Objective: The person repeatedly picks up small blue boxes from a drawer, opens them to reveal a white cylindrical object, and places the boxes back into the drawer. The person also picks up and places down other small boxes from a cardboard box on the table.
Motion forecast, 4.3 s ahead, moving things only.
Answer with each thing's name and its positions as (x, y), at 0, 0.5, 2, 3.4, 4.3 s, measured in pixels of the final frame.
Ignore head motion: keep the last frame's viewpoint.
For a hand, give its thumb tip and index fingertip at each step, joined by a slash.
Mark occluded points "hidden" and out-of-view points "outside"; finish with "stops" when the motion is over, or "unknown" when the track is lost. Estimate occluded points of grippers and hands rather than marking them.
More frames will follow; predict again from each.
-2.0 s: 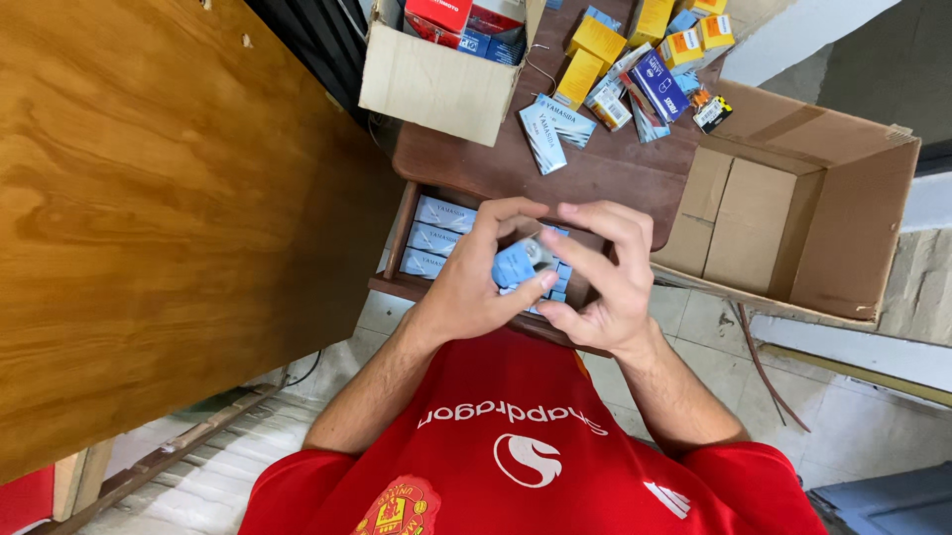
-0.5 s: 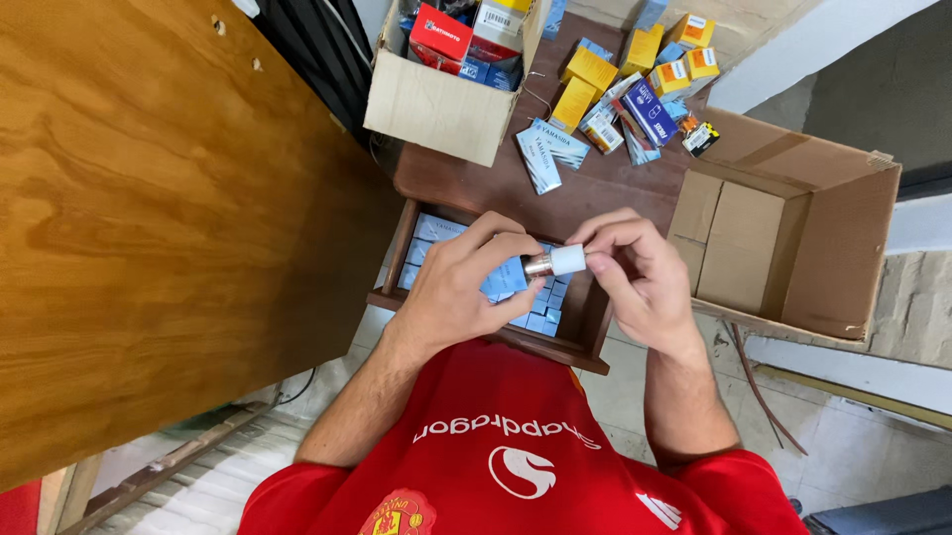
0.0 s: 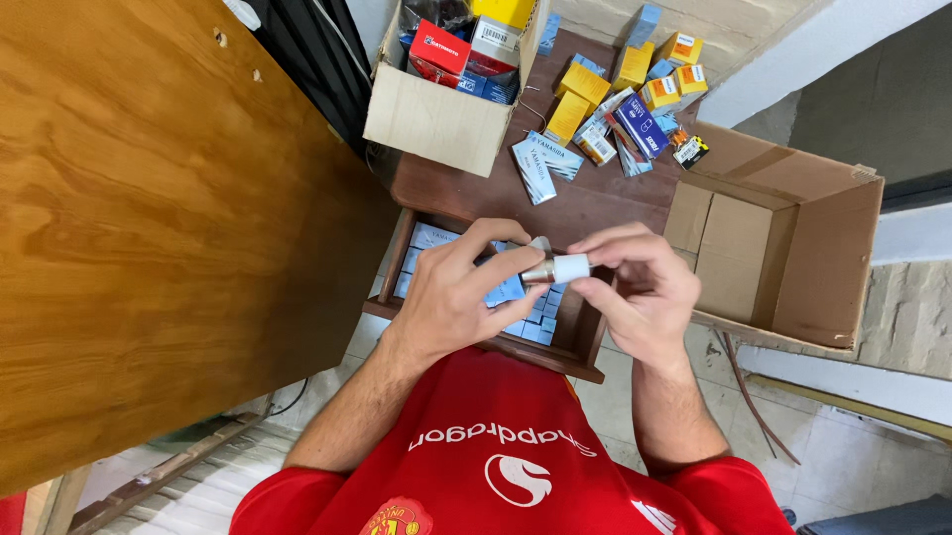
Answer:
small light-blue box: (506, 287) (511, 266) (495, 284) (501, 288) (528, 287)
white bulb with metal base: (558, 269) (561, 266) (513, 281) hidden hidden
left hand: (536, 277)/(541, 263) (542, 276)/(550, 252) (535, 302)/(508, 240) (508, 294)/(511, 282) (547, 314)/(534, 223)
right hand: (571, 282)/(592, 258) (571, 282)/(584, 255) (530, 317)/(552, 251) (520, 301)/(520, 276) (523, 303)/(519, 268)

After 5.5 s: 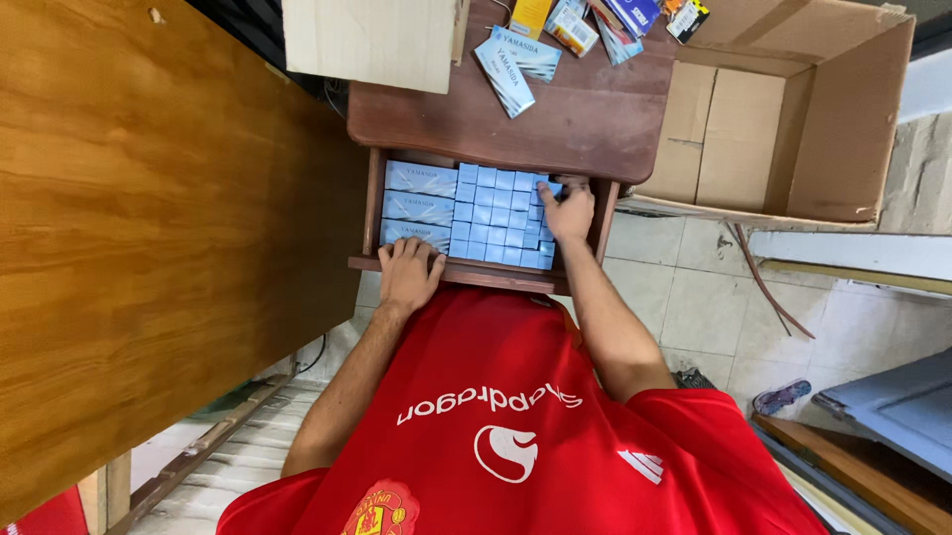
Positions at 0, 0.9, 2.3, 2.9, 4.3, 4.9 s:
left hand: (442, 257)/(432, 256) (442, 256)/(432, 258) (446, 261)/(438, 258) (430, 250)/(430, 251) (424, 241)/(419, 241) (432, 230)/(434, 229)
right hand: (543, 183)/(565, 187) (531, 207)/(545, 231) (529, 204)/(538, 196) (591, 67)/(591, 60) outside outside

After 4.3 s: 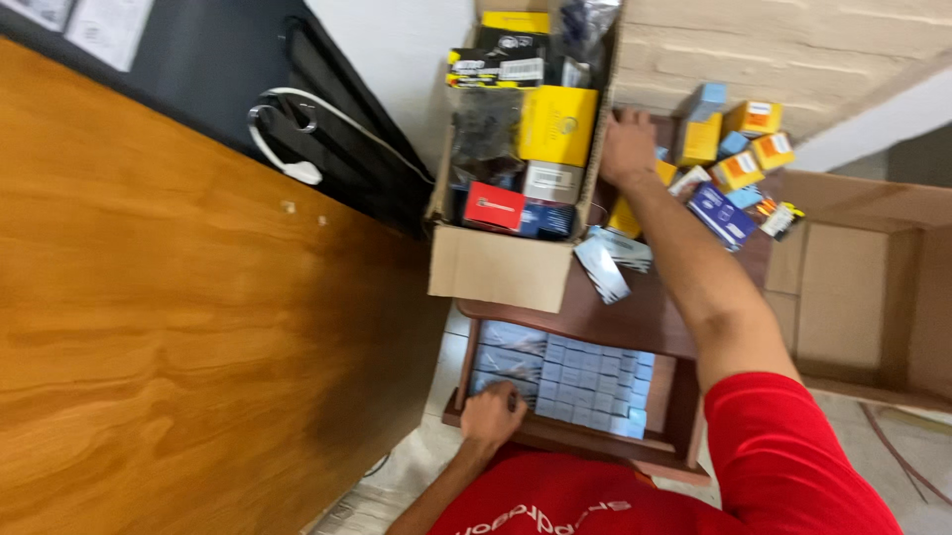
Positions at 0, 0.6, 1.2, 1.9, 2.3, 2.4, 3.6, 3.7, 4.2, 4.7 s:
small light-blue box: hidden (639, 158) (587, 395) (535, 449) (532, 469) (533, 469) (544, 471) (546, 463) (544, 435) (551, 437)
left hand: (517, 402)/(510, 399) (530, 403)/(531, 400) (604, 410)/(616, 362) (549, 456)/(534, 443) (547, 498)/(552, 474) (546, 500)/(549, 470) (545, 498)/(542, 481) (554, 499)/(562, 479) (572, 432)/(579, 426) (561, 436)/(571, 416)
right hand: (597, 137)/(600, 119) (646, 178)/(671, 170) (615, 405)/(628, 397) (536, 455)/(535, 442) (533, 485)/(543, 470) (534, 484)/(541, 466) (545, 486)/(569, 484) (549, 478)/(571, 473) (551, 472)/(555, 462) (549, 450)/(553, 430)

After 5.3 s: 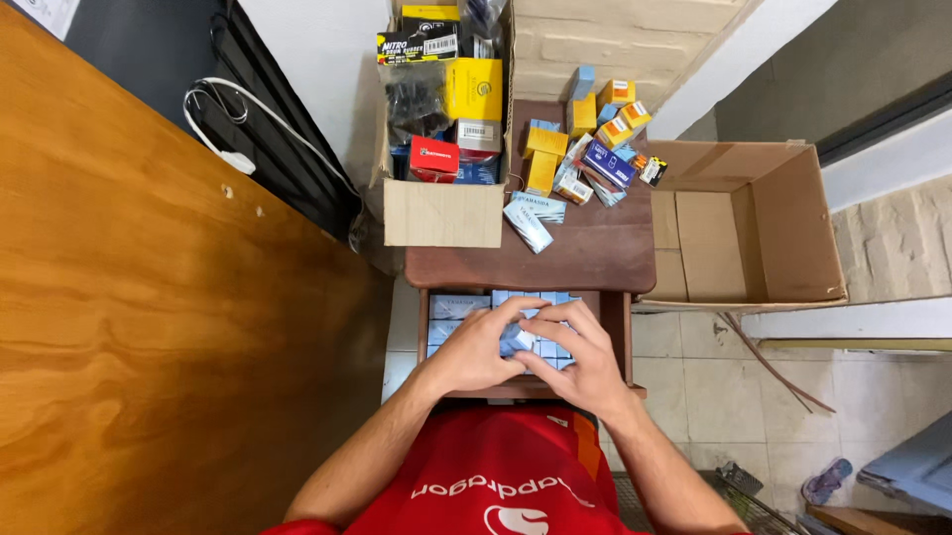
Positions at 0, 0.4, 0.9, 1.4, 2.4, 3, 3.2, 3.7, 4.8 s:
small light-blue box: (516, 339) (515, 337) (523, 319) (540, 293) (584, 279) (565, 275) (571, 279) (568, 286) (578, 290)
white bulb with metal base: hidden hidden hidden hidden hidden (607, 263) (613, 265) (621, 273) (629, 280)
left hand: (524, 359)/(547, 299) (519, 364)/(571, 294) (520, 342)/(572, 267) (550, 311)/(548, 269) (602, 290)/(597, 252) (591, 278)/(596, 256) (593, 280)/(600, 261) (589, 288)/(601, 268) (609, 296)/(610, 275)
right hand: (520, 350)/(521, 324) (528, 350)/(528, 334) (548, 306)/(549, 297) (539, 304)/(557, 274) (614, 265)/(613, 258) (636, 259)/(633, 259) (646, 257)/(642, 255) (623, 284)/(624, 256) (630, 292)/(651, 263)

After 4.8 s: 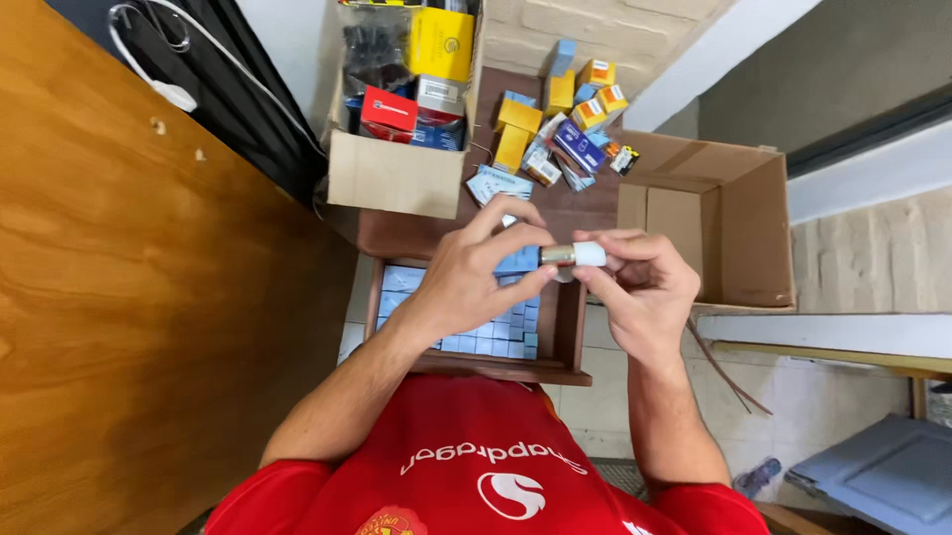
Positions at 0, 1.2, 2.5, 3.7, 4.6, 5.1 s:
small light-blue box: (518, 260) (548, 250) (513, 276) (513, 282) (563, 325) (541, 345)
white bulb with metal base: (573, 254) (616, 240) hidden hidden hidden hidden
left hand: (549, 268)/(552, 246) (587, 259)/(590, 225) (536, 280)/(545, 259) (510, 304)/(524, 243) (458, 326)/(463, 324) (441, 360)/(442, 356)
right hand: (575, 268)/(599, 239) (630, 253)/(656, 249) (538, 285)/(578, 263) (523, 295)/(530, 280) (562, 337)/(569, 314) (541, 355)/(542, 340)

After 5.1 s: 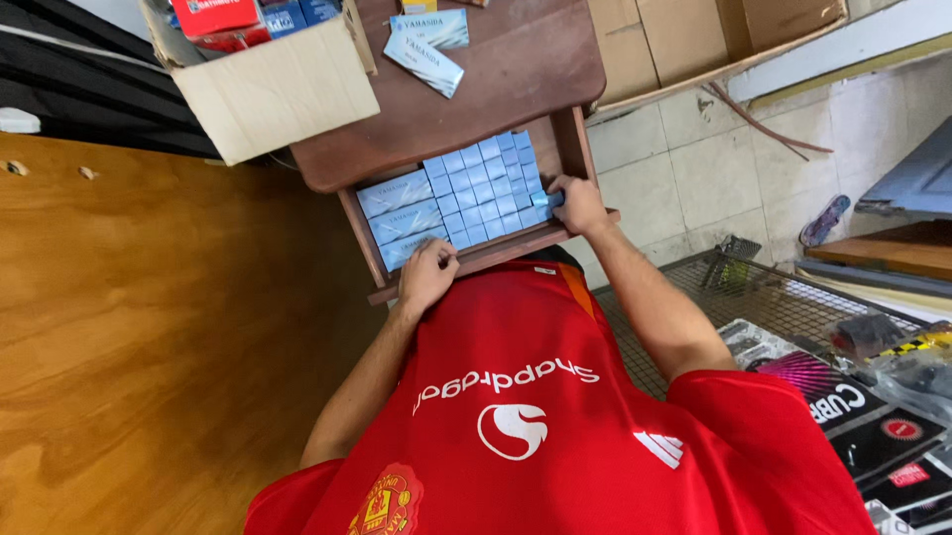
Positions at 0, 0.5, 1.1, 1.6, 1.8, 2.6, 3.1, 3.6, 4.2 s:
small light-blue box: hidden hidden hidden hidden hidden outside outside (569, 51) (587, 87)
left hand: (453, 262)/(453, 257) (455, 260)/(455, 256) (456, 258)/(456, 256) (452, 257)/(452, 255) (454, 253)/(452, 252) (441, 247)/(435, 252) (473, 182)/(473, 174) (578, 31)/(577, 4) (619, 76)/(598, 52)
right hand: (555, 209)/(551, 192) (551, 209)/(545, 198) (556, 213)/(554, 201) (562, 185)/(555, 171) (528, 106)/(520, 96) outside outside (625, 53)/outside (645, 57)/(618, 21)

